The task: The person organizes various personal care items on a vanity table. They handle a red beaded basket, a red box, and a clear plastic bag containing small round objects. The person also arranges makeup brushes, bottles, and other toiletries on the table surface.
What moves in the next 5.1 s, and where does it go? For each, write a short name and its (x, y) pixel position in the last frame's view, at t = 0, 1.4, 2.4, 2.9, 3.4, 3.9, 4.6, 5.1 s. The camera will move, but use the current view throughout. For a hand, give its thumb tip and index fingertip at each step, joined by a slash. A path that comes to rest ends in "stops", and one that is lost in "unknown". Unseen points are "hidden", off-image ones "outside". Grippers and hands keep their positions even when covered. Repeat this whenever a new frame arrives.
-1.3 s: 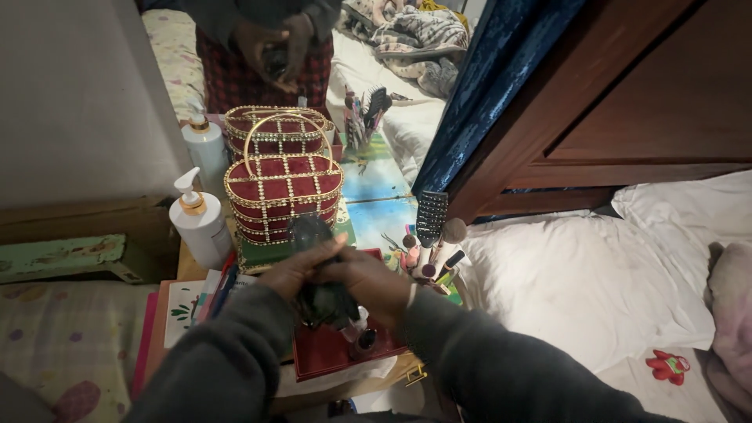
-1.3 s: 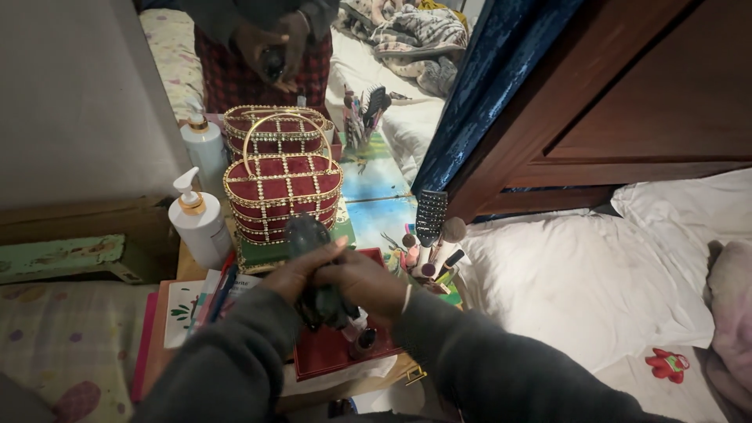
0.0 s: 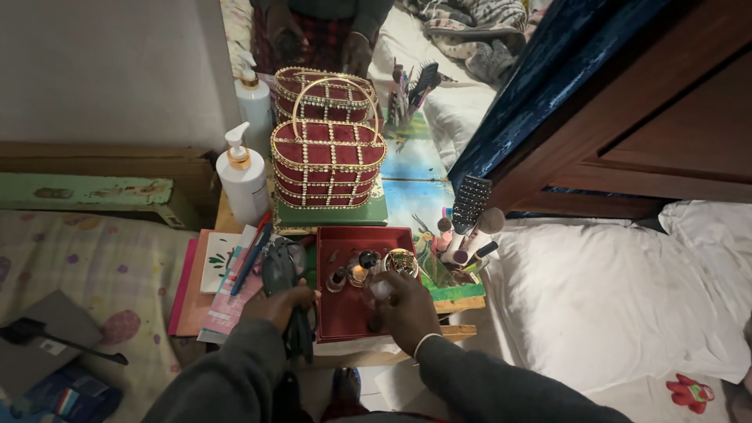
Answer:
bunch of dark eyeglasses: (286, 294) (315, 288) (313, 308) (309, 307) (298, 302) (233, 306) (238, 278) (236, 279)
small clear bottle with black cap: (381, 291) (488, 273) (495, 270) (486, 275) stops
small white cup of trinkets: (399, 264) (399, 264) (399, 264) (399, 264) (391, 271) (393, 241) (296, 303) (296, 281)
left hand: (310, 290)/(305, 292) (334, 287)/(329, 285) (335, 304)/(329, 306) (332, 303)/(327, 301) (319, 299)/(319, 300) (253, 301)/(252, 299) (257, 284)/(250, 278) (256, 289)/(247, 280)
right hand: (380, 304)/(376, 282) (479, 287)/(509, 259) (466, 282)/(496, 254) (489, 316)/(511, 299) (406, 281)/(391, 239) (395, 264)/(393, 223) (302, 330)/(283, 290) (309, 298)/(290, 256)

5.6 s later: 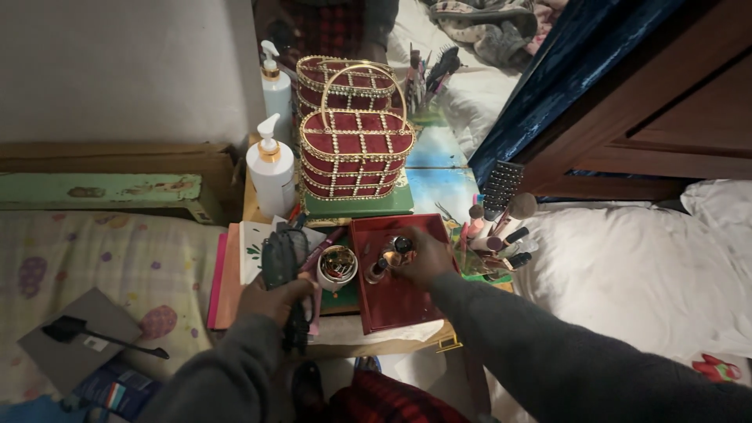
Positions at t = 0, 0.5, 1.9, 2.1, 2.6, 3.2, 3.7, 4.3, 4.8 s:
bunch of dark eyeglasses: (288, 280) (285, 263) (316, 254) (307, 267) (312, 261) (298, 261) (313, 257) (314, 264) (308, 267)
round glass perfume bottle: (398, 251) (373, 141) (346, 121) stops
small purple clip: (411, 268) (411, 268) (411, 268) (410, 269) (382, 198) (380, 188) stops
nail polish bottle with black cap: (377, 271) (377, 271) (377, 271) (377, 271) (377, 271) (377, 271) (370, 264) (401, 186) (401, 181)
left hand: (309, 285)/(305, 277) (306, 264)/(302, 254) (340, 252)/(338, 247) (332, 268)/(328, 269) (334, 254)/(326, 246) (320, 257)/(315, 257) (335, 254)/(327, 251) (336, 258)/(329, 249) (330, 265)/(315, 265)
right hand: (392, 270)/(400, 234) (356, 162)/(379, 120) (417, 274)/(421, 244) (410, 271)/(412, 258) (385, 199)/(386, 190) (377, 197)/(378, 193) (374, 277)/(368, 259) (403, 182)/(408, 169) (406, 204)/(412, 187)

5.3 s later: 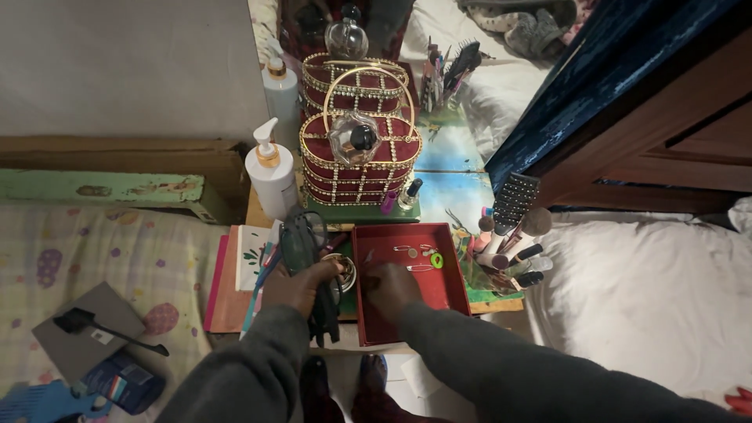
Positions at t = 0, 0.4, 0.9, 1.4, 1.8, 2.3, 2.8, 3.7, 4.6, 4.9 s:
bunch of dark eyeglasses: (308, 270) (310, 210) (307, 165) (308, 150) (303, 135) (305, 141) (308, 144) (302, 118) (308, 159) (330, 249)
red beaded basket with gold handle: (360, 157) (360, 157) (360, 157) (360, 157) (360, 157) (359, 149) (359, 147) (356, 141) (351, 150) (351, 150)
left hand: (333, 268)/(324, 258) (331, 208)/(324, 197) (325, 140)/(324, 143) (315, 120)/(318, 126) (309, 103)/(315, 107) (315, 112)/(316, 114) (320, 116)/(322, 122) (312, 80)/(315, 85) (329, 130)/(327, 137) (349, 226)/(350, 225)
right hand: (372, 289)/(364, 278) (375, 279)/(371, 273) (392, 201)/(393, 177) (392, 189)/(392, 173) (407, 145)/(397, 138) (376, 165)/(364, 164) (382, 162)/(368, 159) (394, 153)/(386, 152) (432, 265)/(429, 258) (429, 262)/(422, 237)

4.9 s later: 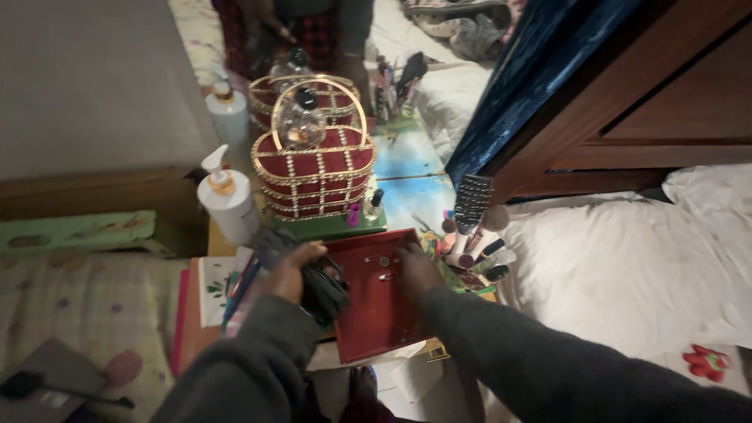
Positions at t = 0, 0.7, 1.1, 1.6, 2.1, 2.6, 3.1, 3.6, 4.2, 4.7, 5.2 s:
bunch of dark eyeglasses: (303, 273) (307, 304) (301, 299) (303, 308) (322, 300) (325, 300) (310, 292) (286, 264) (284, 222) (271, 179) (262, 145)
small green ring: (406, 266) (406, 266) (406, 266) (406, 266) (406, 266) (404, 259) (402, 253) hidden hidden (390, 238) (386, 216)
silver safety pin: (386, 279) (386, 279) (386, 279) (410, 280) (434, 282) hidden hidden hidden hidden hidden (377, 220)
left hand: (321, 247)/(322, 246) (323, 282)/(321, 286) (320, 273)/(318, 285) (319, 284)/(320, 287) (339, 279)/(344, 291) (343, 276)/(347, 282) (330, 271)/(334, 276) (302, 245)/(312, 255) (306, 200)/(298, 207) (290, 150)/(295, 153) (269, 115)/(270, 118)
right hand: (406, 272)/(396, 248) (386, 287)/(395, 283) (417, 253)/(411, 256) (378, 297)/(384, 289) (441, 265)/(430, 270) (412, 301)/(415, 299) (414, 250)/(403, 248) (382, 255)/(381, 253) (371, 269)/(377, 267) (387, 225)/(369, 213) (390, 190)/(368, 191)

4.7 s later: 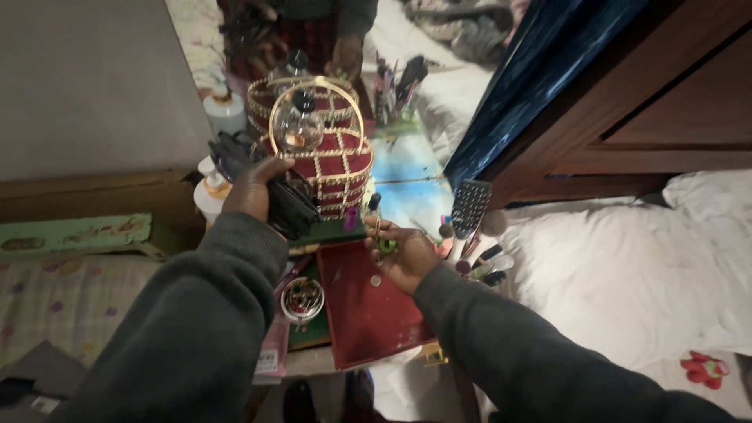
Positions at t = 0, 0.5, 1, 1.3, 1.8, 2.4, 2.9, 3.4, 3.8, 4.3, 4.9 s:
bunch of dark eyeglasses: (268, 186) (260, 153) (253, 132) (253, 117) (255, 122) (272, 270) (275, 330) (263, 309) outside (253, 345) (230, 330)
red square box: (371, 304) (371, 304) (371, 304) (371, 304) (371, 304) (371, 304) (371, 304) (371, 304) (371, 304) (372, 309) (317, 290)
red beaded basket with gold handle: (317, 172) (313, 173) (311, 165) (304, 160) (299, 165) (277, 194) stops
small green ring: (387, 244) (382, 222) (362, 192) (345, 173) hidden hidden hidden hidden hidden hidden hidden
small coin: (375, 280) (375, 280) (375, 280) (375, 280) (375, 280) (375, 280) (330, 293) (285, 305) hidden hidden hidden
left hand: (288, 158)/(293, 161) (268, 123)/(268, 126) (260, 100)/(266, 101) (262, 82)/(271, 80) (265, 86)/(274, 89) (286, 245)/(283, 245) (291, 316)/(291, 321) (290, 300)/(277, 293) (247, 325)/(241, 326) (274, 336)/(265, 340) (239, 301)/(255, 313)
right hand: (384, 232)/(366, 220) (386, 197)/(365, 198) (389, 165)/(348, 179) (384, 151)/(336, 168) (387, 149)/(353, 163) (379, 286)/(380, 275) (364, 280)/(366, 281) (316, 292)/(312, 285) (374, 277)/(372, 275) (364, 376)/(357, 369) (340, 371)/(335, 344)

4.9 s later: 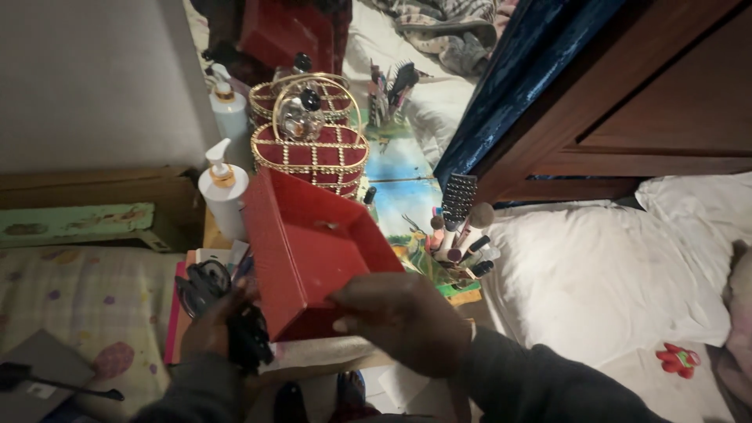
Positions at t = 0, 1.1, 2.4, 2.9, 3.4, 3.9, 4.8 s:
bunch of dark eyeglasses: (227, 313) (237, 275) (286, 216) (306, 223) (290, 186) (320, 181) (337, 176)
red square box: (320, 256) (355, 223) (446, 128) (382, 170) (343, 116) (378, 124) (403, 131)
clear holder of makeup brushes: (454, 244) (454, 244) (454, 244) (454, 244) (454, 244) (455, 233) (399, 261)
left hand: (236, 284)/(251, 297) (245, 237)/(258, 241) (313, 185)/(319, 201) (339, 195)/(339, 214) (355, 148)/(354, 169) (363, 130)/(361, 150) (373, 136)/(371, 153)
right hand: (340, 330)/(335, 307) (432, 214)/(409, 208) (413, 193)/(432, 179) (430, 232)/(425, 215) (468, 282)/(452, 288) (460, 266)/(445, 261) (413, 285)/(404, 289)

